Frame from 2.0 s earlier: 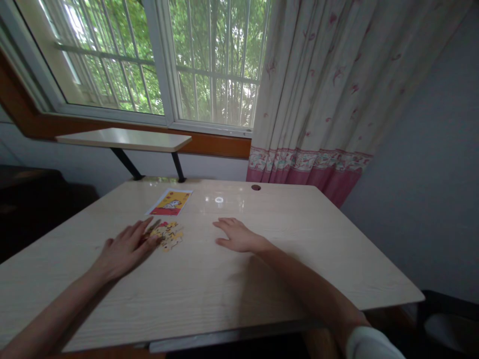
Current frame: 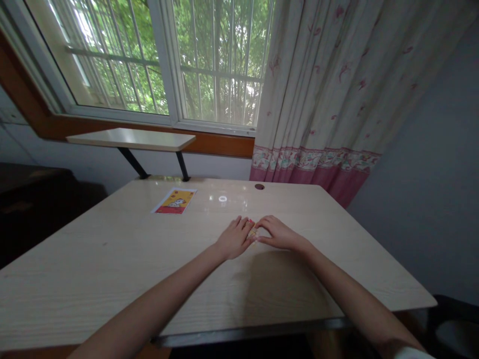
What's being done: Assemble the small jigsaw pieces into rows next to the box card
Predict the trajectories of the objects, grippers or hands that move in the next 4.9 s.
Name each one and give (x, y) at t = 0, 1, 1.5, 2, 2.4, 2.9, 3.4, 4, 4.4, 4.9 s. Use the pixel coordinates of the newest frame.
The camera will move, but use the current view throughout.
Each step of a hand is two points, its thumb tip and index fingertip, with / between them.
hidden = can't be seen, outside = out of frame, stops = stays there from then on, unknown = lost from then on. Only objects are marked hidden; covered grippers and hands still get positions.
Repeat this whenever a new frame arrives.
yellow and red picture card: (175, 200) (187, 200) (208, 202) stops
pile of small jigsaw pieces: (253, 233) (244, 237) (244, 237) (244, 237) (249, 242) (253, 243) stops
red jigsaw piece: hidden hidden hidden hidden hidden hidden (252, 230) (254, 227) (253, 228) (273, 210)
left hand: (255, 238)/(255, 224) (204, 211)/(194, 210) (224, 217)/(219, 211) (231, 219)/(229, 213) (244, 233)/(248, 232) (243, 234)/(247, 236) (249, 233)/(250, 235) (252, 232)/(252, 234) (252, 233)/(252, 235) (234, 229)/(237, 228)
right hand: (259, 240)/(256, 230) (260, 240)/(257, 231) (260, 241)/(257, 231) (245, 238)/(243, 220) (249, 244)/(246, 227) (256, 238)/(253, 235) (253, 233)/(254, 234) (255, 227)/(253, 222) (253, 232)/(251, 224) (274, 215)/(272, 208)

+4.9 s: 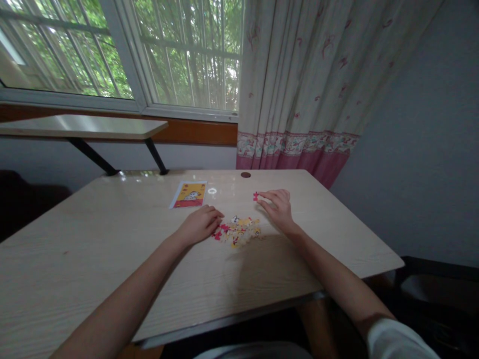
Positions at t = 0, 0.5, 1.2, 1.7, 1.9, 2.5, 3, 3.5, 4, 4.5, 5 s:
red jigsaw piece: (256, 196) (250, 203) (223, 184) (220, 185) stops
red jigsaw piece: hidden hidden hidden hidden hidden hidden (223, 227) (230, 221) (240, 207) (250, 195) (250, 195)
left hand: (220, 220)/(223, 219) (221, 222)/(224, 222) (222, 223)/(225, 224) (223, 223)/(225, 225) (223, 223)/(225, 224) (221, 223)/(225, 224) (226, 229)/(224, 231) (232, 221)/(232, 221) (227, 218)/(226, 215) (217, 245)/(222, 236) (220, 241)/(222, 237)
right hand: (259, 202)/(258, 195) (254, 208)/(253, 201) (225, 185)/(226, 184) (220, 184)/(224, 182) (218, 184)/(221, 183) (226, 194)/(224, 189) (237, 227)/(231, 219) (236, 222)/(235, 220) (246, 208)/(245, 208) (256, 197)/(255, 197) (256, 198)/(255, 198)

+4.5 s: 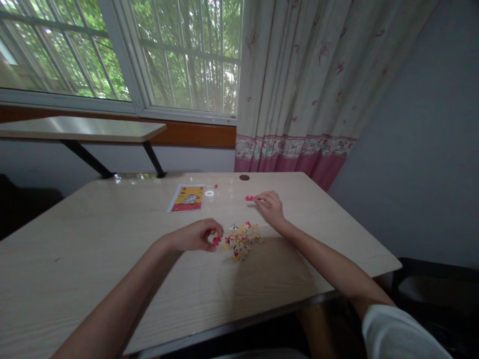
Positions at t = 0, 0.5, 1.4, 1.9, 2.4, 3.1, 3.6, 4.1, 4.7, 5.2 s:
red jigsaw piece: (249, 198) (249, 198) (224, 186) stops
red jigsaw piece: (217, 240) (216, 239) (215, 219) (215, 216) (216, 215) (220, 211) (223, 211) (223, 212) (233, 191) (241, 182)
left hand: (215, 250)/(220, 240) (219, 245)/(221, 241) (219, 222)/(220, 223) (219, 216)/(219, 216) (219, 216)/(219, 216) (220, 211)/(218, 211) (222, 212)/(222, 214) unknown
right hand: (255, 200)/(254, 200) (255, 201)/(254, 201) (229, 184)/(229, 184) (228, 186)/(229, 186) (224, 186)/(225, 186) (224, 214)/(222, 209) (224, 214)/(225, 211) (227, 215)/(226, 210) (237, 196)/(237, 192) (245, 186)/(245, 183)

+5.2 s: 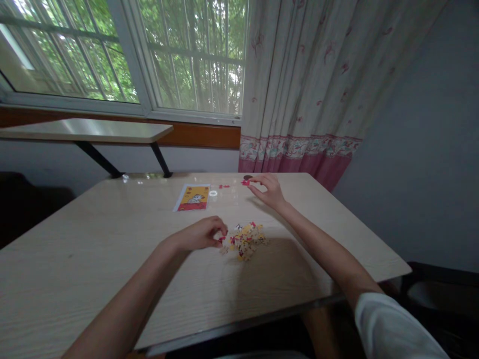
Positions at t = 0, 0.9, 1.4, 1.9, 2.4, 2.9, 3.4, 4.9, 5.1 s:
red jigsaw piece: (245, 182) (237, 186) (234, 186) stops
red jigsaw piece: (222, 239) (218, 235) (217, 233) (218, 233) (221, 233) (225, 211) (225, 213) (245, 181) (246, 184)
left hand: (223, 245)/(226, 238) (222, 243)/(220, 236) (222, 241)/(221, 237) (221, 238)/(221, 238) (225, 237)/(228, 238) (225, 213)/(225, 215) (225, 213)/(225, 215) (222, 240)/(229, 243) (217, 239)/(228, 244)
right hand: (250, 187)/(250, 183) (240, 187)/(239, 184) (236, 189)/(233, 187) (238, 188)/(234, 186) (238, 208)/(233, 206) (230, 214)/(230, 212) (228, 219)/(227, 213) (248, 187)/(248, 182) (248, 186)/(248, 183)

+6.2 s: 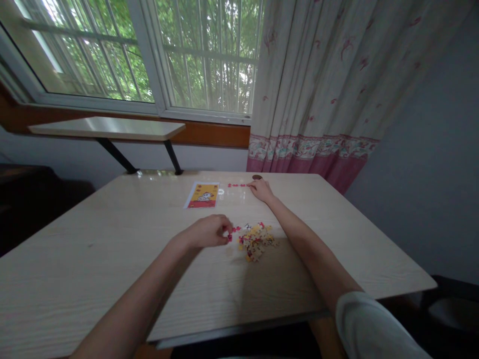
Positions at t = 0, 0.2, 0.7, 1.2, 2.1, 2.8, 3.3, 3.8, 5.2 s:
red jigsaw piece: (228, 236) (229, 236) (226, 235) (233, 218) (237, 217) (256, 187) (261, 182) (255, 185) (253, 185)
left hand: (227, 240)/(230, 237) (228, 241)/(229, 237) (226, 241)/(228, 238) (236, 224)/(236, 216) (236, 215)/(233, 199) (236, 250)/(227, 241) (228, 252)/(223, 246) (227, 249)/(224, 243) (226, 231)/(222, 239)
right hand: (251, 187)/(247, 186) (252, 185)/(249, 185) (246, 213)/(241, 212) (246, 214)/(240, 214) (241, 220)/(241, 218) (263, 190)/(261, 188) (265, 184)/(265, 183) (258, 185)/(258, 185) (255, 194)/(250, 193)

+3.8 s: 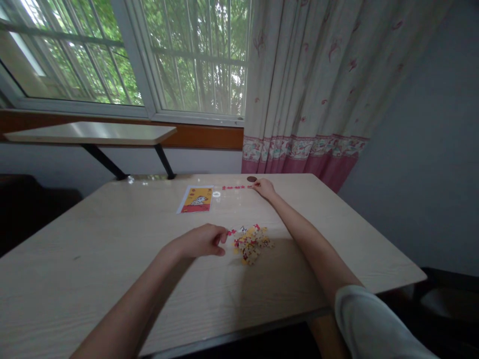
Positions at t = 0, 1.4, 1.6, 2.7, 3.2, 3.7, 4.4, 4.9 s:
red jigsaw piece: (228, 233) (223, 237) (224, 229) (253, 198) (245, 206) (225, 205) stops
left hand: (223, 253)/(220, 248) (222, 235)/(218, 243) (224, 228)/(221, 236) (227, 231)/(229, 230) (227, 232)/(229, 232) (227, 232)/(231, 231) (227, 233)/(231, 231) (232, 232)/(231, 231)
right hand: (253, 187)/(254, 187) (250, 197)/(246, 196) (247, 213)/(242, 212) (257, 200)/(257, 200) (249, 206)/(248, 207) (228, 206)/(229, 205) (230, 204)/(229, 204) (254, 217)/(252, 219)

